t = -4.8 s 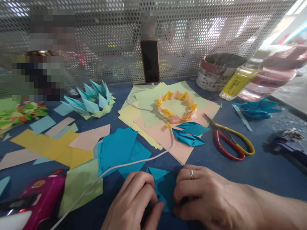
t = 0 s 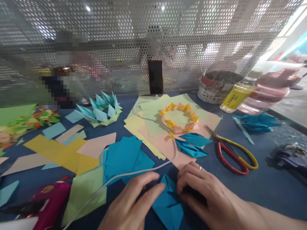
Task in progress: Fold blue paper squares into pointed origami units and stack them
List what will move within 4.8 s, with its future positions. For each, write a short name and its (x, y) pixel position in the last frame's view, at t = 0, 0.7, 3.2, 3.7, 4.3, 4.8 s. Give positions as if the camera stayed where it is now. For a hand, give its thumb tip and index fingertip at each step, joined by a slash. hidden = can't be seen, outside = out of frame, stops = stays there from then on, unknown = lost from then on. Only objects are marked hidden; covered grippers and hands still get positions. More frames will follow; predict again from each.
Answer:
blue origami paper unit: (169, 204) (170, 205) (166, 194) (169, 196) (167, 196) (168, 198)
right hand: (185, 189)/(181, 197) outside/(170, 206) (177, 196)/(175, 201) (186, 198)/(175, 186) (187, 196)/(172, 181) (185, 196)/(171, 184)

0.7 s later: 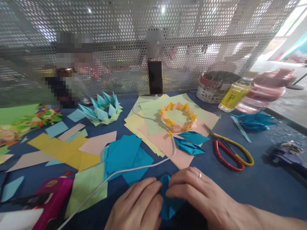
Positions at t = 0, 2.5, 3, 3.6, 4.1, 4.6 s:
blue origami paper unit: (167, 198) (164, 189) (167, 191) (165, 190) (166, 193) (168, 197)
right hand: (176, 226)/(167, 198) (174, 190)/(172, 195) (184, 193)/(173, 181) (184, 191)/(170, 176) (182, 191)/(169, 179) (185, 190)/(176, 185)

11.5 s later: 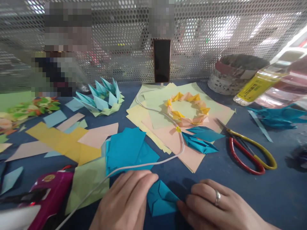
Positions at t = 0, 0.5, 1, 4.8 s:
blue origami paper unit: (161, 199) (162, 209) outside (170, 205)
left hand: (138, 191)/(157, 178) (151, 189)/(166, 180) (157, 216)/outside unknown
right hand: (190, 199)/(184, 212) outside/(180, 216) (194, 220)/(179, 213) (181, 207)/(184, 218)

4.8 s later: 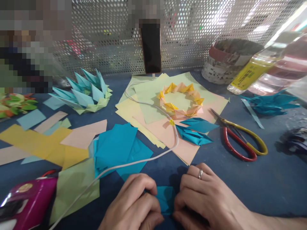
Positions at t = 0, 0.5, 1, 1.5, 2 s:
right hand: (176, 200)/(180, 211) (181, 203)/(183, 213) (178, 198)/(182, 210) (181, 197)/(177, 196) (180, 201)/(176, 194)

